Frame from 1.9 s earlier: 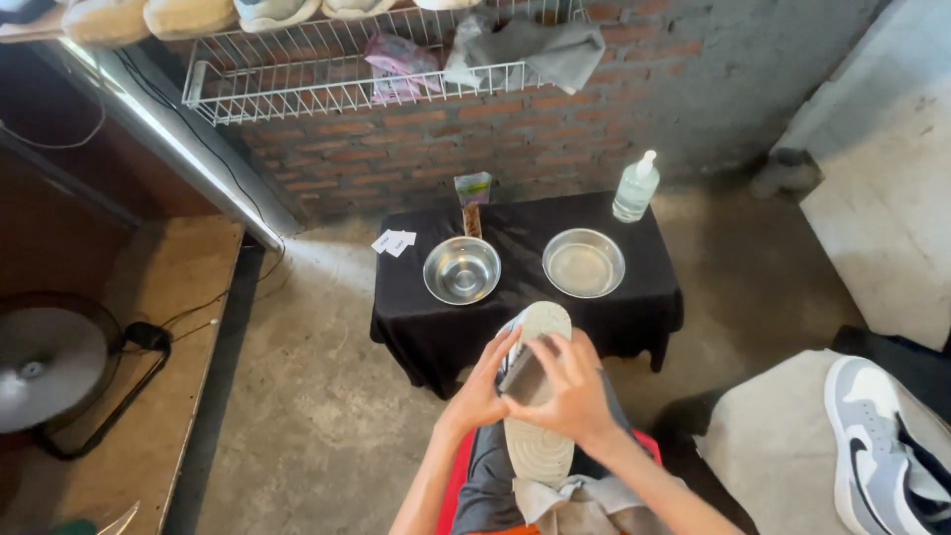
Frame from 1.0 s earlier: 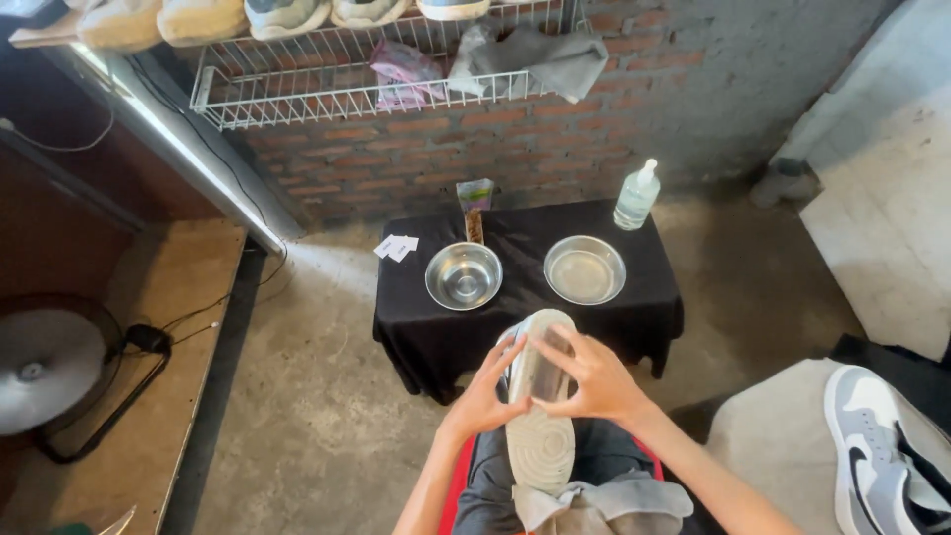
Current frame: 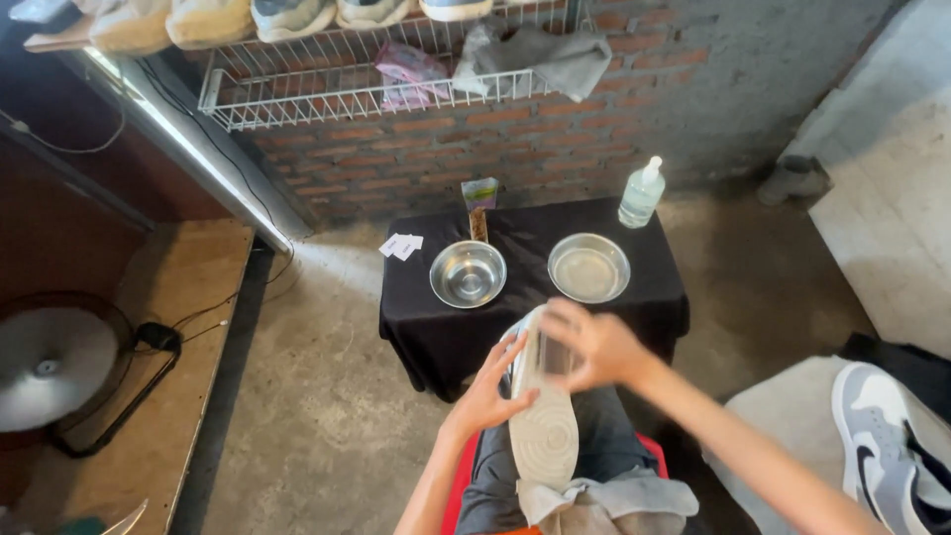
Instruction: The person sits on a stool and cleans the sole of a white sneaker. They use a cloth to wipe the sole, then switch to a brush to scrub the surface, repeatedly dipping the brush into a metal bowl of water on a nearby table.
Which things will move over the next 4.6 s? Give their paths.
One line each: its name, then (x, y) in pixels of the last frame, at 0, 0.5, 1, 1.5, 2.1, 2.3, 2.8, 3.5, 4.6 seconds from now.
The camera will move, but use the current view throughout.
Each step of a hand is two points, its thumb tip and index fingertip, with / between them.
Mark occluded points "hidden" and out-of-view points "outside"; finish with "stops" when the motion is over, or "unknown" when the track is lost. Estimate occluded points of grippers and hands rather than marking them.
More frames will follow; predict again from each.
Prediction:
dark scrub brush: (556, 349) (550, 357) (566, 307) (535, 374) (549, 319) (544, 328) (545, 316) (582, 271) (577, 301)
right hand: (543, 379)/(540, 319) (538, 391)/(531, 326) (552, 335)/(556, 281) (531, 409)/(514, 350) (533, 346)/(538, 291) (534, 353)/(529, 299) (529, 339)/(538, 283) (563, 284)/(581, 246) (563, 326)/(574, 273)

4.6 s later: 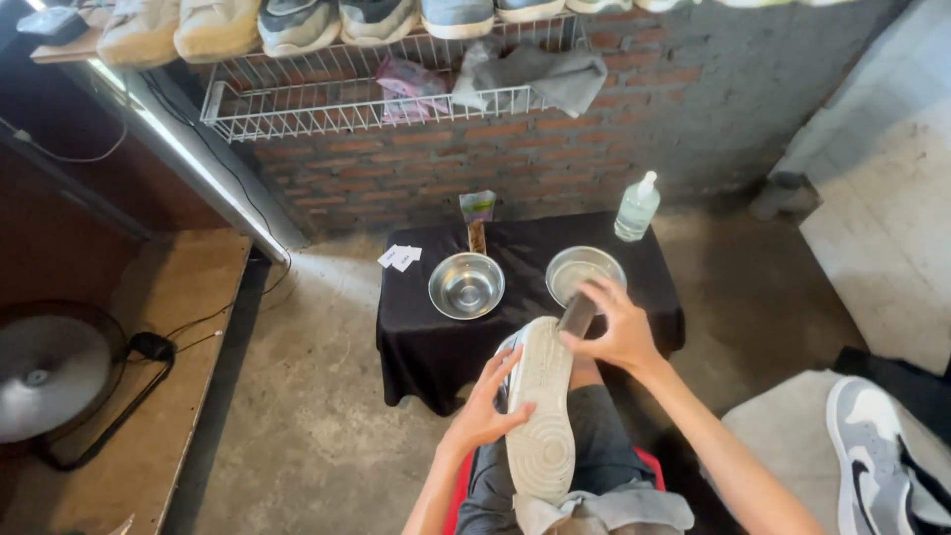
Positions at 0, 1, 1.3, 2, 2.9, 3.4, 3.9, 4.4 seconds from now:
dark scrub brush: (578, 314) (583, 324) (577, 317) (567, 333) (556, 317) (581, 319) (562, 361) (588, 346)
right hand: (564, 338)/(574, 285) (568, 351)/(581, 295) (561, 339)/(575, 287) (553, 359)/(558, 305) (543, 343)/(542, 290) (565, 343)/(581, 288) (548, 389)/(556, 330) (565, 368)/(591, 317)

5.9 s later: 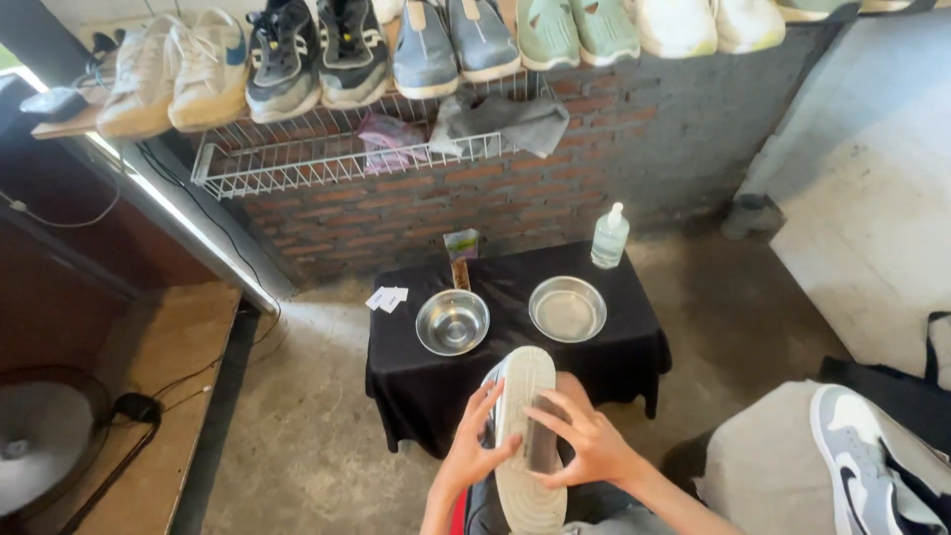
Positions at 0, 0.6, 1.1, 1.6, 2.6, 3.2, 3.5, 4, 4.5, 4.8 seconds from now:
dark scrub brush: (542, 438) (562, 390) (548, 428) (559, 376) (544, 365) (532, 391) (531, 414) (545, 358) (536, 387) (529, 366)
right hand: (534, 473)/(528, 409) (544, 414)/(556, 357) (538, 466)/(533, 399) (544, 405)/(552, 345) (529, 396)/(531, 336) (522, 429)/(508, 368) (526, 452)/(511, 394) (532, 390)/(531, 331) (515, 426)/(518, 362) (513, 391)/(519, 338)

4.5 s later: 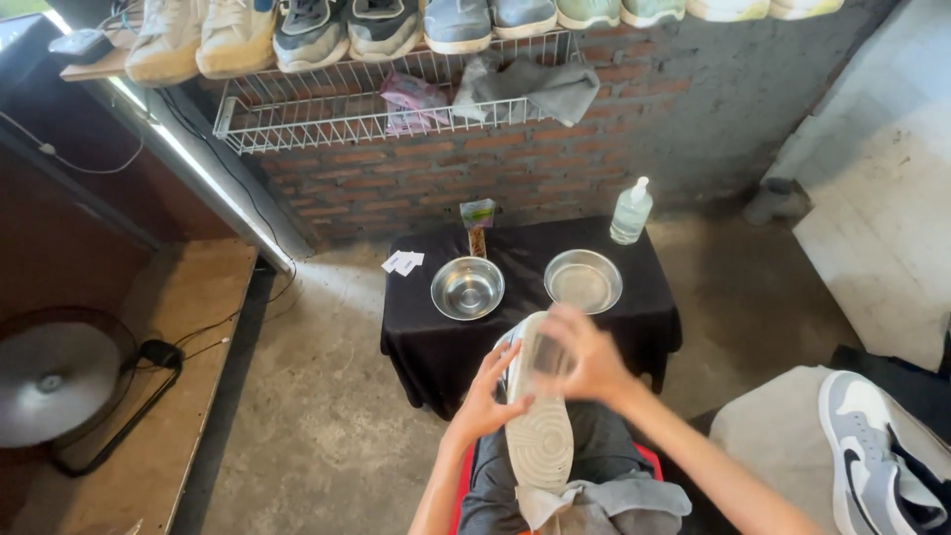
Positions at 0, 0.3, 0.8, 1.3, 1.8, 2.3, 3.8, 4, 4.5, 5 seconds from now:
dark scrub brush: (550, 352) (545, 332) (532, 367) (561, 303) (536, 351) (557, 298) (563, 342) (545, 388) (571, 333) (555, 367)
left hand: (533, 402)/(520, 341) (531, 396)/(521, 340) (531, 402)/(512, 339) (533, 398)/(512, 338) (530, 399)/(495, 330) stops
right hand: (527, 388)/(535, 326) (528, 354)/(537, 304) (519, 401)/(516, 339) (545, 323)/(558, 279) (519, 379)/(522, 323) (541, 312)/(558, 276) (548, 369)/(557, 316) (534, 423)/(531, 367) (556, 356)/(567, 308) (542, 401)/(546, 343)

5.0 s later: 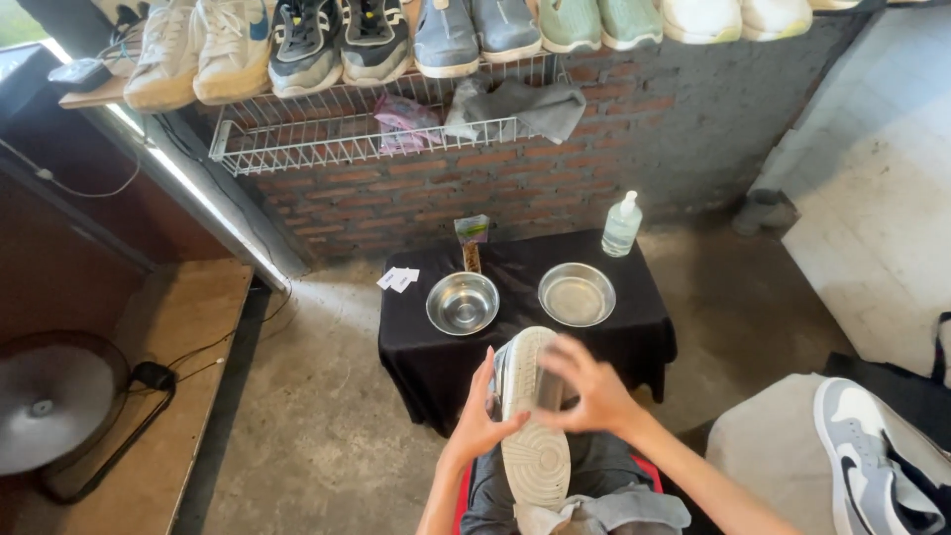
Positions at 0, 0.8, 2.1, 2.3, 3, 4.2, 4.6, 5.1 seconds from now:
dark scrub brush: (550, 382) (555, 381) (546, 411) (560, 363) (573, 344) (539, 373) (547, 351) (535, 362)
right hand: (537, 416)/(540, 358) (544, 410)/(541, 355) (544, 452)/(530, 388) (544, 396)/(550, 340) (555, 369)/(569, 317) (523, 403)/(531, 344) (524, 381)/(530, 323) (523, 388)/(525, 334)

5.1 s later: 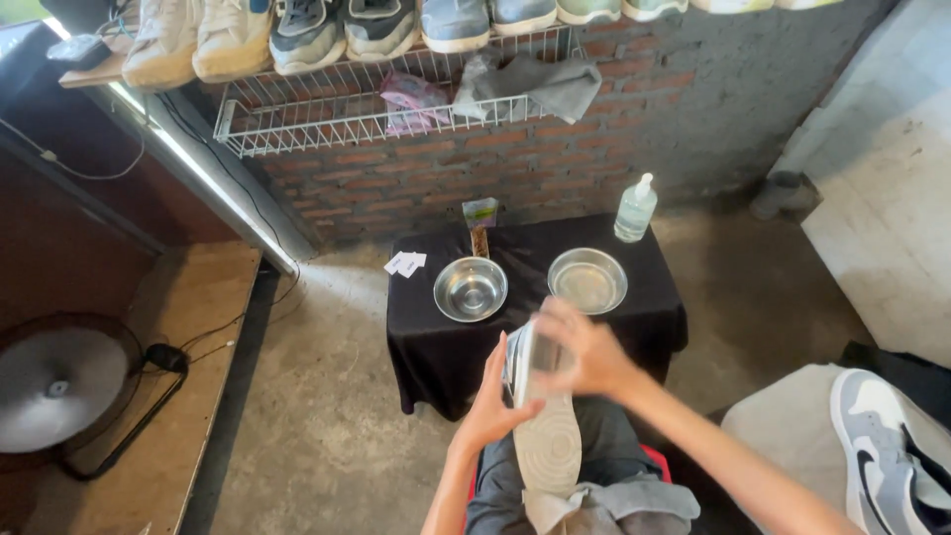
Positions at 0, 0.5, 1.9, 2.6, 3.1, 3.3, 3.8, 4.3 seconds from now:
dark scrub brush: (545, 349) (546, 342) (557, 330) (556, 314) (572, 357) (575, 365) (577, 368) (578, 351)
right hand: (533, 375)/(535, 321) (538, 372)/(532, 320) (540, 357)/(550, 304) (528, 331)/(553, 284) (551, 384)/(568, 326) (559, 399)/(565, 337) (554, 399)/(566, 338) (561, 382)/(564, 322)

